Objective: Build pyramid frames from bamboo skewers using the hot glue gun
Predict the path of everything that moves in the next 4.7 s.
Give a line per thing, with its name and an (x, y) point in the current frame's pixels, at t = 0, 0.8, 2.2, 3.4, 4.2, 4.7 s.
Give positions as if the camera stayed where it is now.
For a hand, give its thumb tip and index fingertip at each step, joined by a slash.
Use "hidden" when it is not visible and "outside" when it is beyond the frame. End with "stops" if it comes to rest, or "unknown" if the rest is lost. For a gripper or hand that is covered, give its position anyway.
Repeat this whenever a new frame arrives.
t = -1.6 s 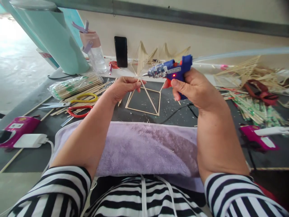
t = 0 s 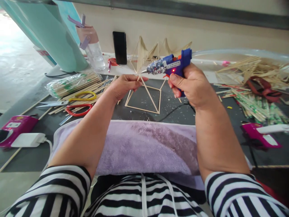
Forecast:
blue hot glue gun: (173, 64) (173, 66) (171, 67) (179, 104) (167, 105) hidden
left hand: (143, 84)/(146, 81) (144, 82)/(143, 88) (144, 82)/(144, 86) (143, 82)/(145, 85) (144, 83)/(145, 86) (145, 87)/(147, 85)
right hand: (169, 75)/(167, 74) (170, 77)/(170, 75) (168, 79)/(167, 76) (179, 96)/(173, 100) (165, 89)/(164, 91) (147, 89)/(144, 87)

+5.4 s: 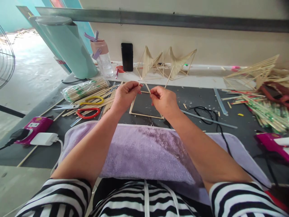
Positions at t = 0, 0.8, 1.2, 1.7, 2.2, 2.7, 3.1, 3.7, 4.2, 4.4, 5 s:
left hand: (141, 88)/(142, 88) (144, 89)/(146, 89) (144, 88)/(145, 88) (144, 90)/(146, 89) (144, 90)/(146, 90) (145, 91)/(147, 87) (147, 88)/(148, 88) stops

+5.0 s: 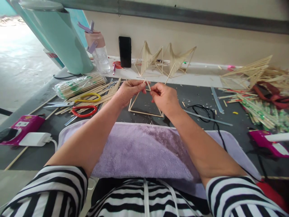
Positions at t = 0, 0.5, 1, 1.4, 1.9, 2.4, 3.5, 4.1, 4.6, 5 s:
blue hot glue gun: hidden hidden hidden hidden hidden hidden (177, 98) (206, 41) (183, 66) (178, 72)
left hand: (148, 84)/(149, 85) (148, 85)/(149, 85) (148, 85)/(149, 86) (149, 85)/(149, 86) (149, 84)/(149, 86) (149, 84)/(149, 88) (148, 84)/(147, 91) (148, 85)/(149, 90) stops
right hand: (152, 92)/(149, 92) (151, 92)/(149, 92) (150, 92)/(149, 92) (150, 91)/(148, 92) (151, 92)/(148, 92) (150, 91)/(149, 92) (178, 104)/(177, 103) (187, 68)/(194, 52) (178, 80)/(175, 76) (176, 82)/(176, 86)

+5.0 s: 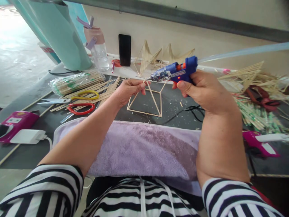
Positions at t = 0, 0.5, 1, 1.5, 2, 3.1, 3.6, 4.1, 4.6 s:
blue hot glue gun: (178, 72) (177, 69) (177, 72) (176, 73) (178, 70) (198, 50) (165, 72) (166, 75) (165, 76)
right hand: (175, 82)/(175, 86) (174, 81)/(174, 81) (174, 83)/(173, 82) (173, 84)/(173, 85) (174, 82)/(173, 77) (201, 58)/(189, 62) (151, 90)/(157, 84) (150, 89)/(158, 86) (150, 89)/(158, 87)

